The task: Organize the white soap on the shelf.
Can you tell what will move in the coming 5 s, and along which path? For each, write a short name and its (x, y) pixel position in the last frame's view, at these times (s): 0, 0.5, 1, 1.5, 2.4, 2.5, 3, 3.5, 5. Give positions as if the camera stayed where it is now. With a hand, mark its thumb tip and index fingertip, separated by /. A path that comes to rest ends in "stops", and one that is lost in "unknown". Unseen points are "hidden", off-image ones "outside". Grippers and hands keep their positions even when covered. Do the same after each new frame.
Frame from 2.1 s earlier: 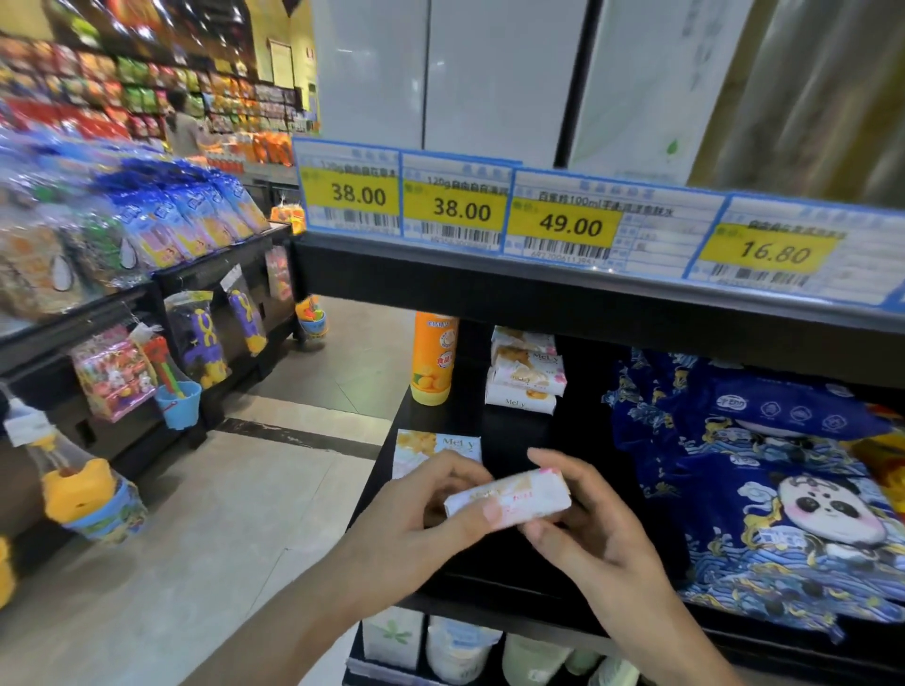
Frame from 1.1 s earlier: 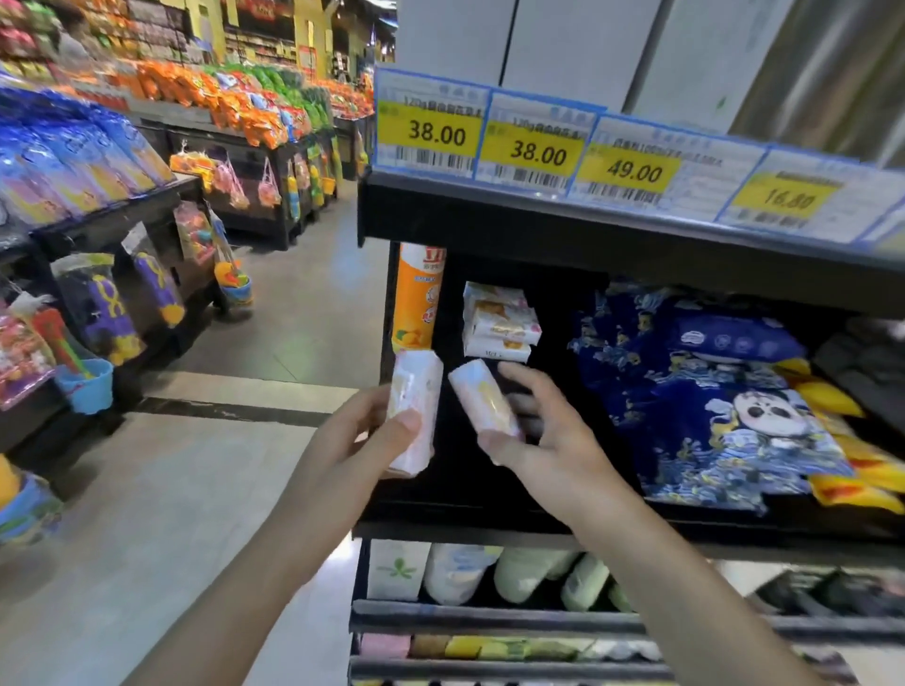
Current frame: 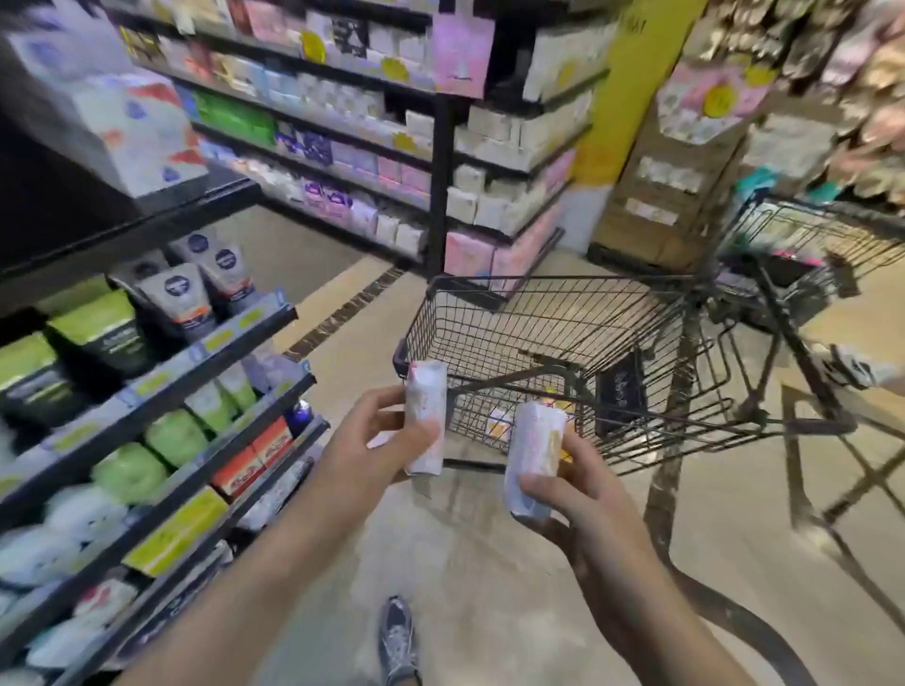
white wrapped soap bar: (426, 416) (491, 310) (497, 346) (497, 405) (500, 413) (500, 413) (500, 413) hidden hidden
white wrapped soap bar: (536, 458) (578, 339) (556, 368) (524, 410) (526, 418) (526, 418) (526, 418) hidden hidden
left hand: (430, 426)/(424, 394) (507, 315)/(487, 305) (511, 355)/(493, 350) (513, 399)/(480, 407) (495, 335)/(496, 331) (496, 298)/(495, 295) (442, 207)/(433, 211) (15, 556)/(30, 509) unknown
right hand: (518, 490)/(530, 424) (564, 352)/(574, 345) (543, 374)/(563, 375) (511, 414)/(537, 416) (523, 346)/(523, 344) (519, 309)/(519, 311) (493, 211)/(481, 216) (208, 348)/(200, 353) unknown

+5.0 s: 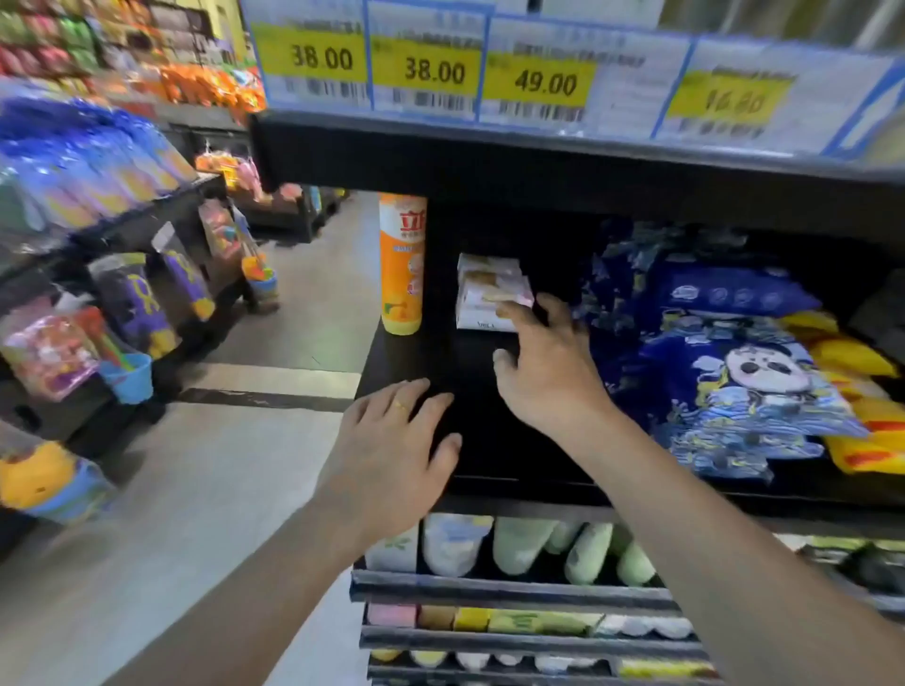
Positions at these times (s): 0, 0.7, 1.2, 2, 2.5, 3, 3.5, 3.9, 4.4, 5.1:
white wrapped soap bar: (496, 291) (482, 305) (451, 379) (470, 372) (460, 385) (456, 371) (464, 377) (478, 377) (463, 391) (456, 381)
left hand: (451, 431)/(446, 398) (448, 396)/(433, 359) (427, 379)/(428, 345) (402, 401)/(420, 333) (440, 415)/(445, 355) (449, 398)/(442, 355) (448, 396)/(451, 364) (473, 437)/(422, 318) (445, 426)/(442, 338) (451, 402)/(444, 360)
right hand: (501, 351)/(505, 301) (498, 332)/(497, 287) (466, 423)/(501, 326) (476, 414)/(502, 349) (481, 391)/(482, 365) (473, 407)/(492, 342) (492, 396)/(491, 356) (509, 379)/(515, 341) (496, 375)/(506, 350) (515, 369)/(502, 349)

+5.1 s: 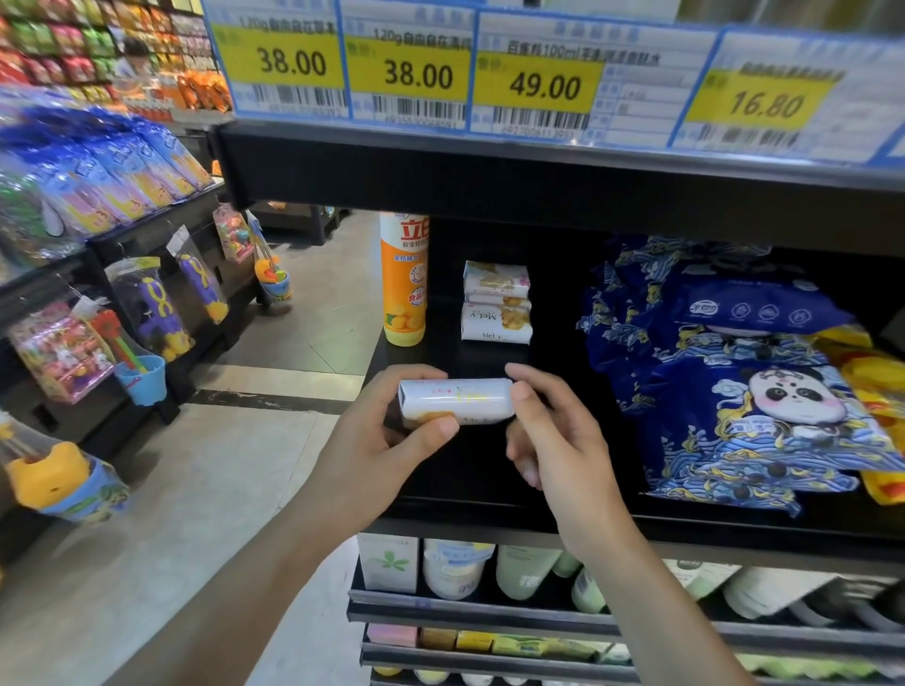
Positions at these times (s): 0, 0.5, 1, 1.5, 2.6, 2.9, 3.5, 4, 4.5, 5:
white wrapped soap bar: (455, 402) (449, 398) (447, 399) (457, 402) (400, 364) stops
white wrapped soap bar: (496, 322) (496, 322) (496, 322) (496, 322) (490, 321) (485, 338) (495, 396) (478, 413) stops
left hand: (451, 423)/(444, 377) (437, 398)/(438, 375) (427, 388)/(425, 371) (419, 380)/(415, 360) (433, 442)/(445, 424) (433, 440)/(443, 421) (474, 434)/(437, 344) (448, 439)/(444, 372) (446, 436)/(443, 358) (452, 458)/(461, 383)
right hand: (519, 390)/(506, 367) (478, 432)/(495, 364) (479, 421)/(487, 372) (458, 442)/(470, 369) (496, 340)/(499, 295) (488, 357)/(491, 324) (491, 440)/(506, 370) (482, 458)/(505, 370) (486, 454)/(506, 377) (487, 436)/(490, 391)

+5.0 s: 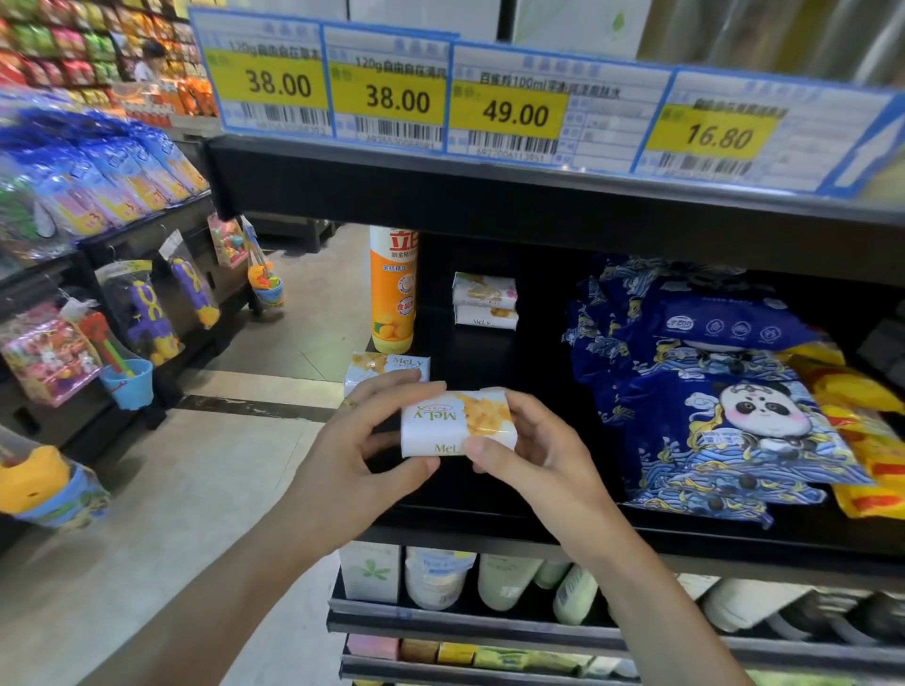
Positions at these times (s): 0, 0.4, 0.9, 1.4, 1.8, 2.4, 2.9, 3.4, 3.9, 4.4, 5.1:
white wrapped soap bar: (458, 423) (452, 421) (449, 419) (452, 421) (446, 416) (458, 414) (452, 419) (446, 414) (444, 409) (390, 354) (390, 354)
left hand: (433, 465)/(443, 391) (434, 442)/(439, 392) (423, 418)/(435, 404) (432, 427)/(434, 403) (419, 410)/(433, 394) (445, 444)/(427, 363) (437, 456)/(432, 405) (431, 426)/(433, 393) (391, 375)/(427, 413) (420, 469)/(437, 452) (424, 457)/(437, 433)
right hand: (467, 444)/(472, 400) (462, 453)/(483, 371) (474, 444)/(477, 390) (483, 435)/(482, 394) (457, 466)/(497, 358) (477, 452)/(482, 394) (492, 413)/(469, 410) (475, 431)/(494, 378) (452, 446)/(453, 369) (391, 371)/(398, 316) (486, 324)/(488, 265)

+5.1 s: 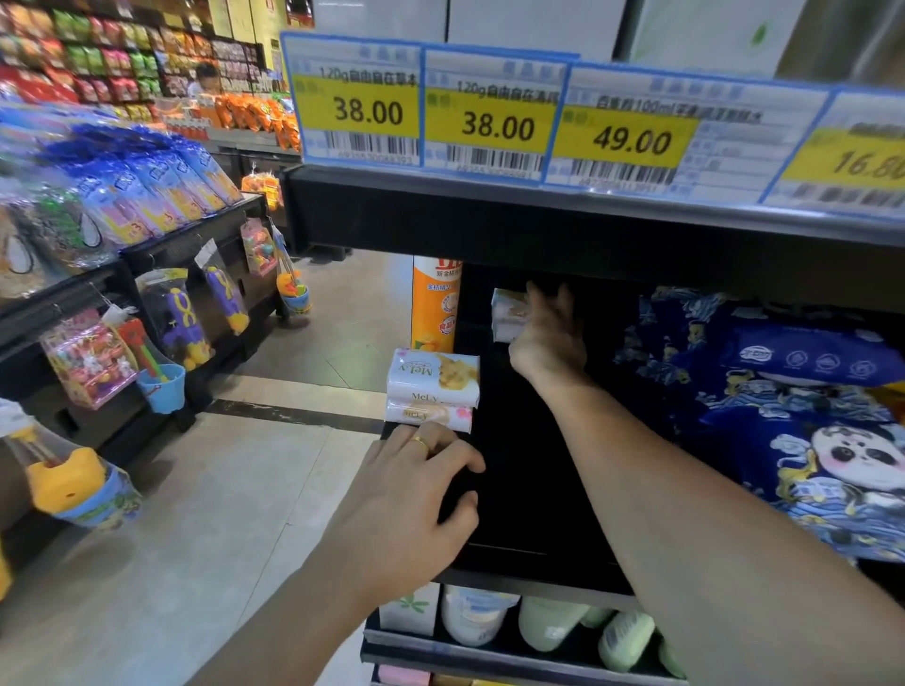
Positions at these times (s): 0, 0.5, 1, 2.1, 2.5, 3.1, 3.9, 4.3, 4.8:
white wrapped soap bar: (515, 306) (531, 304) (551, 447) (553, 470) (546, 468) (548, 469) (546, 465) (552, 474) (541, 476)
left hand: (473, 490)/(484, 462) (474, 490)/(482, 462) (526, 431)/(516, 420) (518, 469)/(511, 412) (469, 488)/(508, 421) (508, 502)/(526, 434) (517, 481)/(526, 445) (525, 483)/(530, 442) (514, 526)/(515, 413)
right hand: (528, 343)/(531, 282) (543, 322)/(555, 291) (551, 492)/(551, 430) (553, 517)/(573, 429) (558, 519)/(571, 430) (578, 489)/(569, 429) (577, 482)/(571, 426) (583, 471)/(571, 439) (586, 459)/(565, 442)

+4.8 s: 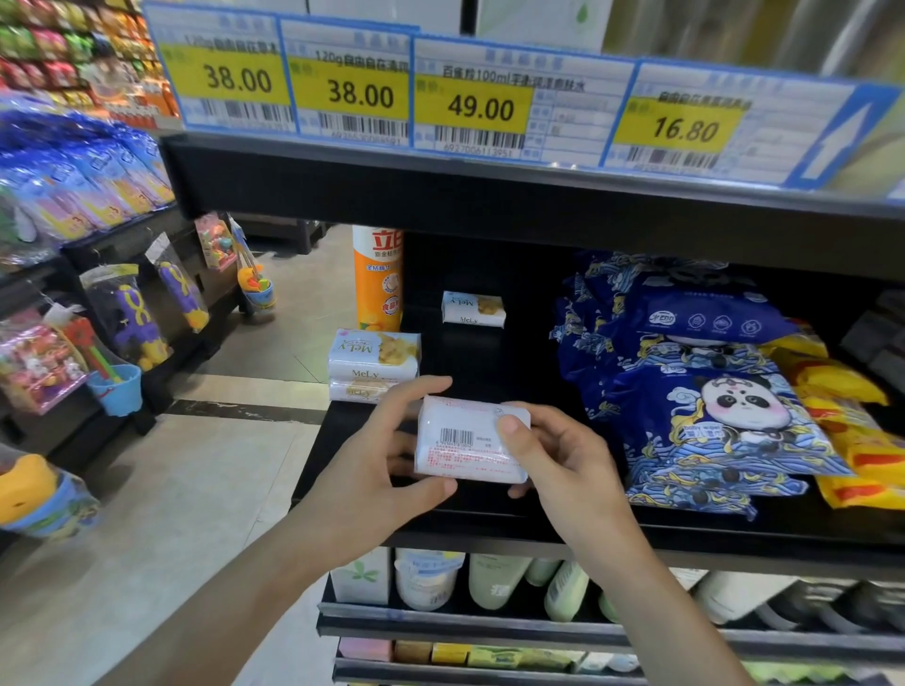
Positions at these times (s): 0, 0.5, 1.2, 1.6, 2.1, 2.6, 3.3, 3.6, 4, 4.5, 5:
white wrapped soap bar: (472, 440) (469, 442) (462, 430) (454, 427) (448, 328) (375, 332) (372, 337) stops
white wrapped soap bar: (474, 308) (474, 308) (474, 308) (474, 308) (474, 308) (474, 308) (474, 308) (474, 308) (459, 306) (453, 330) (479, 417)
left hand: (447, 488)/(445, 381) (443, 484)/(454, 412) (449, 437)/(447, 418) (443, 408)/(440, 421) (387, 450)/(410, 429) (402, 465)/(417, 442) (407, 464)/(394, 430) (403, 462)/(402, 440) (402, 460)/(406, 444) (404, 459)/(408, 442) (424, 431)/(419, 391)
right hand: (508, 420)/(494, 408) (504, 409)/(493, 411) (464, 478)/(493, 386) (455, 468)/(470, 380) (444, 358)/(460, 291) (371, 336)/(371, 293) (372, 346)/(384, 284) (439, 282)/(447, 261) (476, 343)/(481, 285) (459, 360)/(469, 324) (481, 456)/(507, 363)

